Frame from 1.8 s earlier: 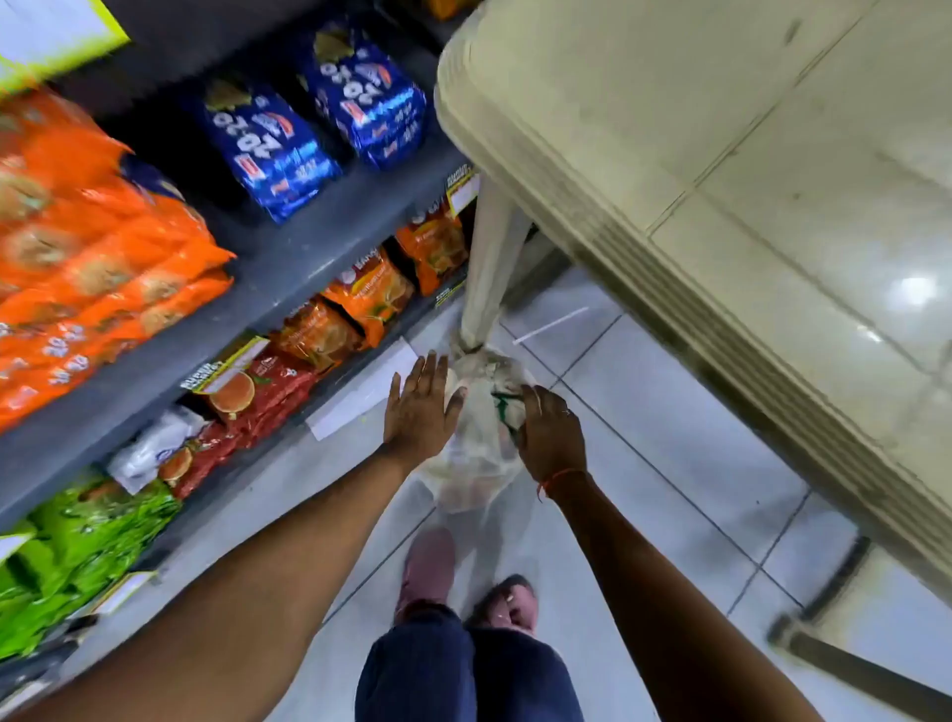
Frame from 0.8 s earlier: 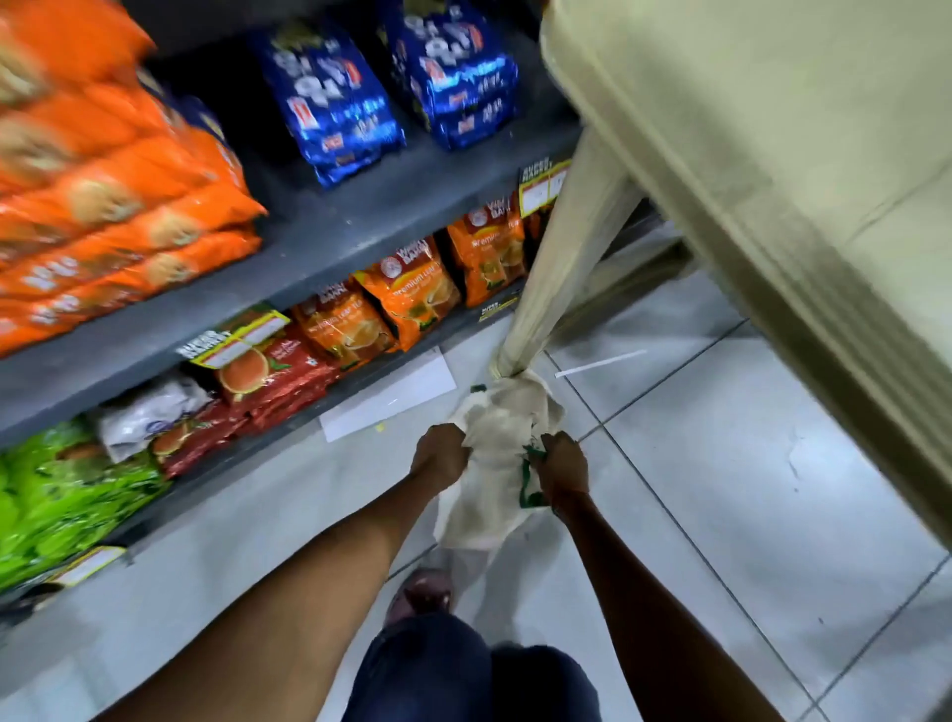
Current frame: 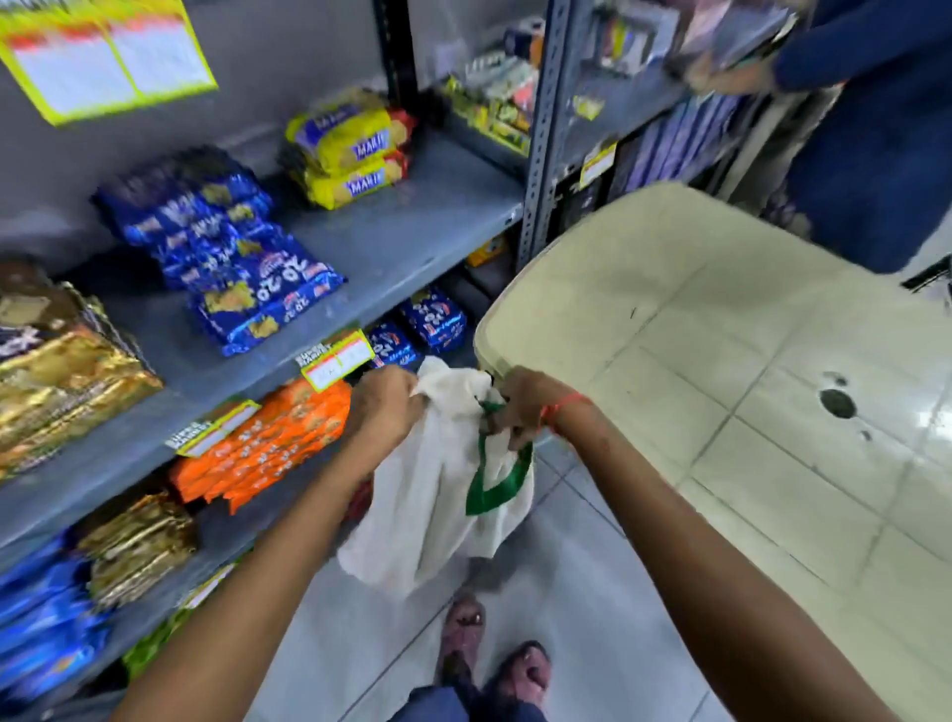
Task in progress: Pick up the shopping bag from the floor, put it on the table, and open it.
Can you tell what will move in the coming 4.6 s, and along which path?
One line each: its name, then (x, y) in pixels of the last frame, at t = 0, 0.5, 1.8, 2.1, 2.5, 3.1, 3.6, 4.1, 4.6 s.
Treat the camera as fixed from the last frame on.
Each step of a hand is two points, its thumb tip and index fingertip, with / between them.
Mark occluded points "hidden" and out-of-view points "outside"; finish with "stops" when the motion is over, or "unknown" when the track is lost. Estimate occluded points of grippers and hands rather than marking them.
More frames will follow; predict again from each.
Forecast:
white cloth shopping bag with green handles: (439, 479) (514, 322) (615, 275) (616, 281) (617, 289) (621, 285) (625, 285) (626, 282) (617, 289)
left hand: (421, 388)/(411, 400) (501, 139)/(501, 163) (662, 259)/(632, 239) (630, 276)/(626, 261) (613, 290)/(618, 283) (602, 274)/(589, 251) (536, 245)/(535, 246) (564, 239)/(558, 236) (612, 259)/(592, 226)
right hand: (495, 433)/(510, 430) (585, 196)/(626, 181) (662, 277)/(663, 264) (653, 289)/(650, 285) (631, 323)/(633, 299) (670, 299)/(679, 275) (760, 254)/(757, 266) (772, 227)/(772, 236) (638, 270)/(662, 259)

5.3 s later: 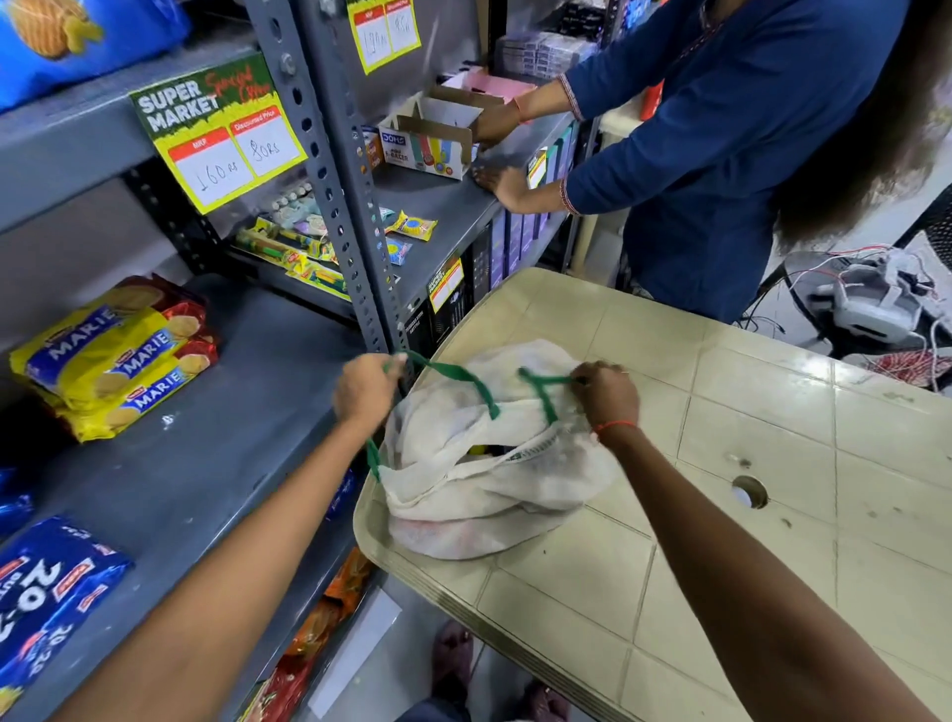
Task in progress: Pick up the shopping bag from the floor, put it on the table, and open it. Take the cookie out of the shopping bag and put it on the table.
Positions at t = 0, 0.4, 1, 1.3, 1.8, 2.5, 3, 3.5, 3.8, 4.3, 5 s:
yellow and red Marie biscuit pack: hidden hidden hidden hidden (538, 416) (538, 416) (531, 392) (551, 413) (564, 450) (694, 461) (688, 465)
left hand: (397, 360)/(383, 382) (482, 426)/(485, 384) (489, 437)/(495, 418) (459, 465)/(491, 383) (426, 456)/(450, 381) (453, 452)/(479, 372) (541, 406)/(527, 409) (552, 398)/(538, 413) (567, 441)/(555, 445) (673, 473)/(671, 459) (515, 438)/(503, 406)
right hand: (595, 375)/(589, 374) (527, 467)/(525, 439) (518, 463)/(510, 446) (495, 452)/(482, 420) (535, 440)/(556, 378) (583, 388)/(591, 385) (552, 407)/(573, 387) (556, 416)/(567, 416) (584, 446)/(586, 456) (706, 483)/(708, 472) (552, 451)/(558, 437)

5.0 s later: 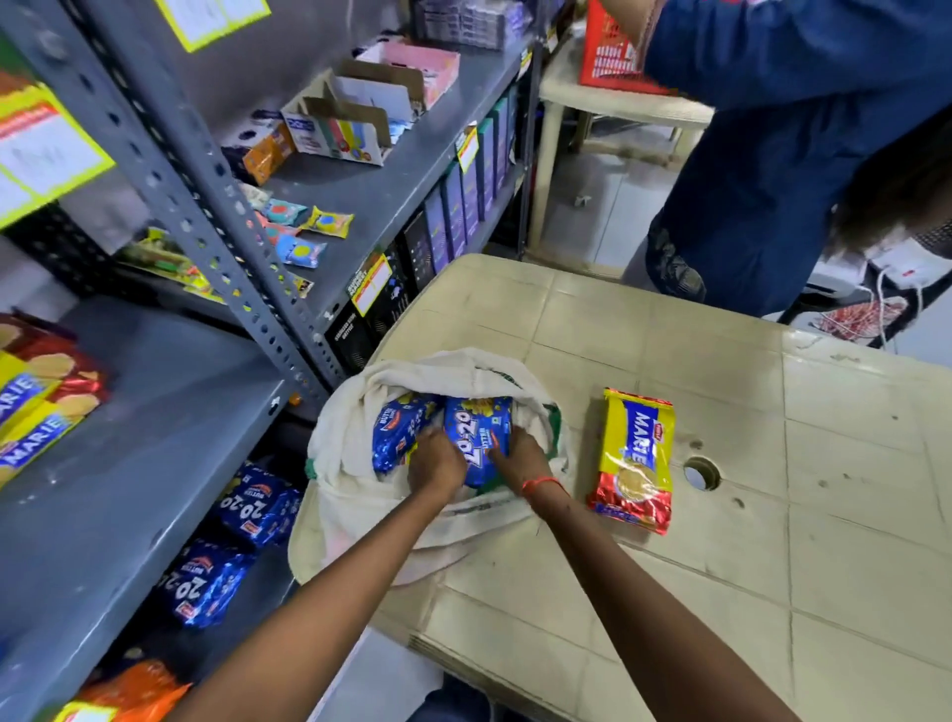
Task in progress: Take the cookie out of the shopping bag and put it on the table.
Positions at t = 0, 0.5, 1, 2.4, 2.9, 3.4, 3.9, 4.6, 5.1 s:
blue 20-20 butter cookie pack: (479, 436) (476, 428) (455, 436) (742, 491) stops
blue 20-20 butter cookie pack: (402, 430) (402, 430) (402, 430) (402, 430) (402, 430) (375, 426) (375, 417) (529, 525) (609, 605)
left hand: (454, 447)/(440, 412) (467, 410)/(453, 422) (440, 411)/(431, 420) (722, 505)/(715, 462) (472, 437)/(476, 430) (378, 447)/(342, 418) (346, 446)/(356, 438) (533, 517)/(515, 475) (595, 593)/(580, 541)
right hand: (493, 457)/(501, 440) (476, 432)/(490, 444) (465, 454)/(477, 464) (750, 497)/(775, 473) (509, 417)/(499, 422) (385, 427)/(393, 436) (345, 427)/(375, 427) (551, 511)/(541, 513) (630, 586)/(645, 582)

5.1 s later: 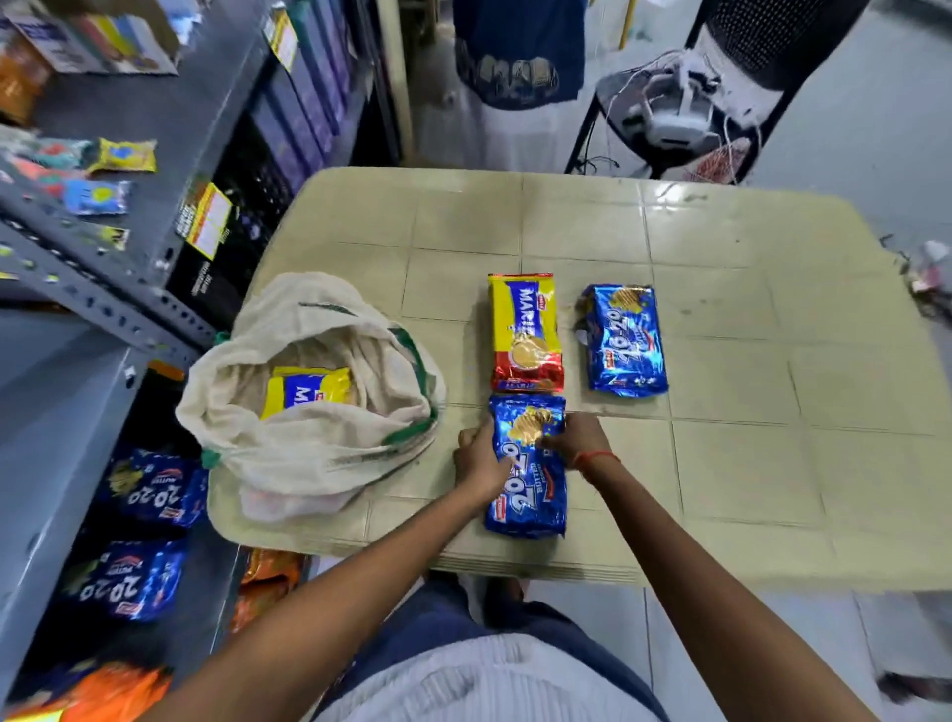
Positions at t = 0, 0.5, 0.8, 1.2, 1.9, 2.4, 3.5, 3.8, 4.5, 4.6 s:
blue 20-20 butter cookie pack: (527, 463) (525, 467) (525, 467) (525, 467) (525, 467) (525, 467) (529, 465) (566, 462) (641, 330) (639, 331)
yellow and red Marie biscuit packs: (306, 392) (306, 392) (307, 379) (287, 329) (623, 408) (630, 453) (530, 310) stops
left hand: (511, 457)/(492, 419) (320, 371)/(314, 358) (307, 392)/(280, 382) (255, 318)/(228, 323) (619, 418)/(590, 365) (619, 453)/(605, 433) (488, 422)/(483, 427) (538, 450)/(540, 441) (624, 336)/(618, 317) (623, 338)/(596, 332)
right hand: (541, 442)/(555, 436) (354, 363)/(369, 365) (306, 396)/(331, 392) (298, 318)/(331, 313) (665, 353)/(670, 372) (658, 437)/(656, 445) (560, 406)/(555, 414) (580, 424)/(590, 430) (650, 330)/(656, 326) (647, 320)/(665, 316)

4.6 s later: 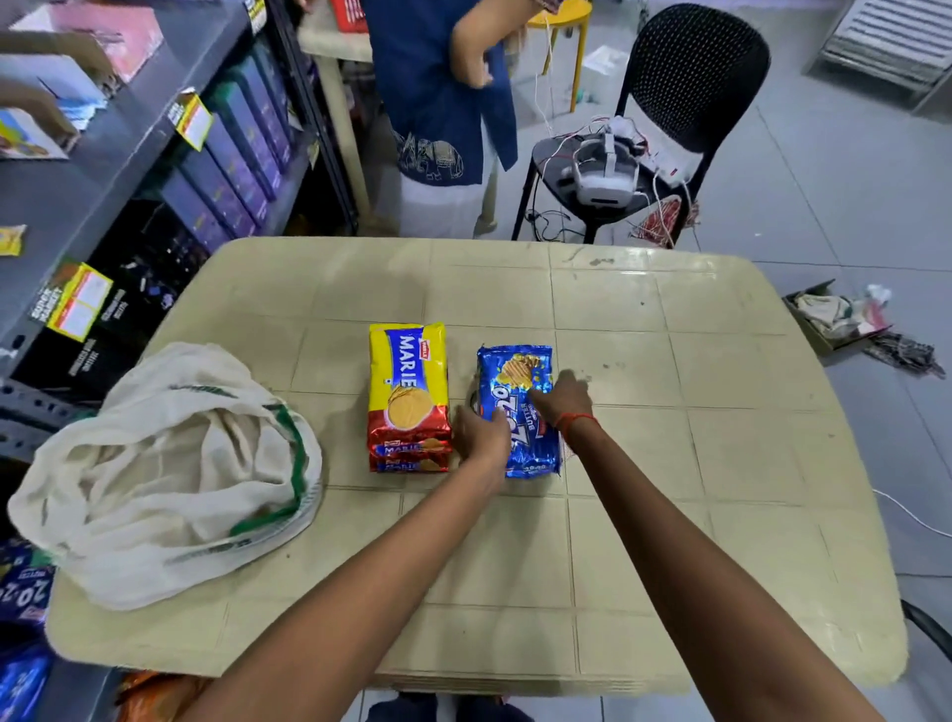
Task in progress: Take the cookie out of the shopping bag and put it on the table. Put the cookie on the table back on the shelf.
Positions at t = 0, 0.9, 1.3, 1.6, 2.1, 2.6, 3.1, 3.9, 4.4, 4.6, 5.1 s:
yellow and red Marie biscuit pack: (408, 460) (408, 460) (408, 460) (408, 460) (408, 460) (408, 460) (408, 460) (408, 460) (403, 451) (412, 448) (377, 451)
blue 20-20 butter cookie pack: (524, 469) (482, 567) (167, 687) outside outside outside outside outside stops
blue 20-20 butter cookie pack: (518, 408) (456, 525) (109, 631) outside outside outside outside outside stops
yellow and red Marie biscuit packs: (408, 386) (408, 386) (408, 386) (408, 386) (408, 386) (408, 386) (408, 386) (408, 386) (402, 397) (407, 393) (364, 417)
left hand: (502, 414)/(482, 406) (386, 521)/(400, 537) outside/(44, 637) outside outside outside outside outside (368, 443)/(423, 477) (357, 423)/(408, 455) (298, 424)/(342, 443)
right hand: (532, 393)/(556, 386) (469, 463)/(509, 496) (182, 542)/(243, 580) outside outside outside outside outside (365, 340)/(401, 324) (389, 339)/(419, 351) (380, 355)/(394, 351)

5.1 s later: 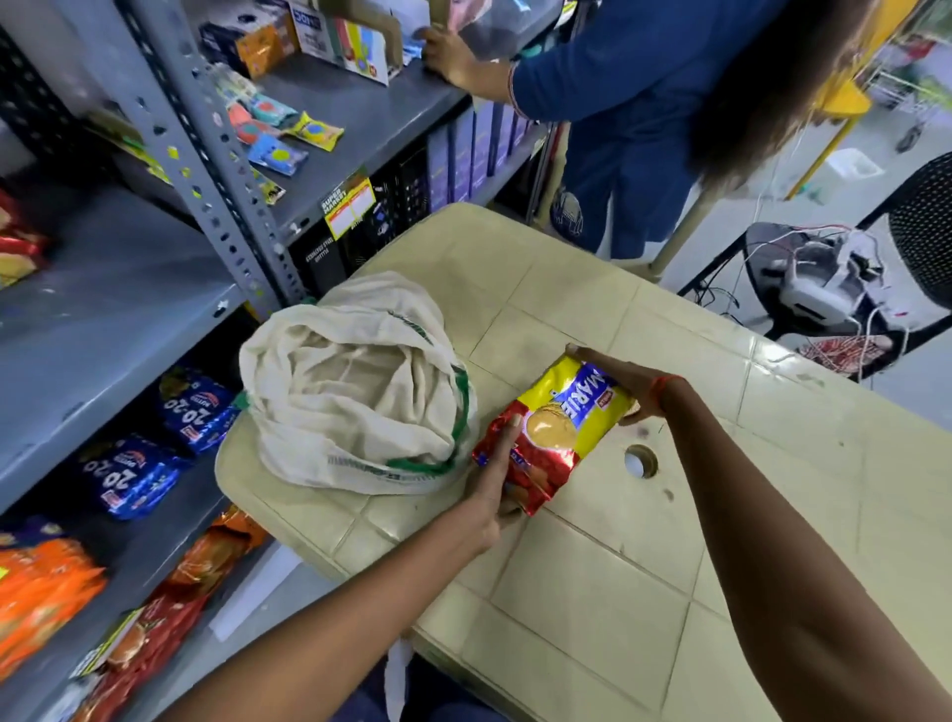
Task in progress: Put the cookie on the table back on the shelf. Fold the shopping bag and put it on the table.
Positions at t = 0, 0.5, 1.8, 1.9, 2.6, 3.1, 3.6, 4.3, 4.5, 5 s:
white cloth shopping bag with green handles: (357, 387) (357, 387) (357, 387) (357, 387) (366, 385) (379, 411) (466, 369) (535, 240) (517, 351) (468, 446)
yellow and red Marie biscuit pack: (547, 462) (239, 388) (46, 354) stops
yellow and red Marie biscuit packs: (553, 426) (182, 328) outside stops
left hand: (514, 408)/(522, 438) (60, 320)/(158, 360) (242, 350)/(243, 382) (290, 350)/(284, 377) (362, 342)/(374, 321) (359, 328)/(345, 330) (301, 140)/(284, 136) (263, 31)/(299, 30) (249, 274)/(263, 287) (276, 360)/(290, 378)
right hand: (584, 375)/(590, 374) (211, 247)/(283, 279) (275, 314)/(290, 337) (323, 330)/(334, 356) (359, 449)/(350, 457) (486, 386)/(482, 389) (790, 307)/(796, 287) outside (787, 423)/(774, 415) (683, 524)/(692, 535)

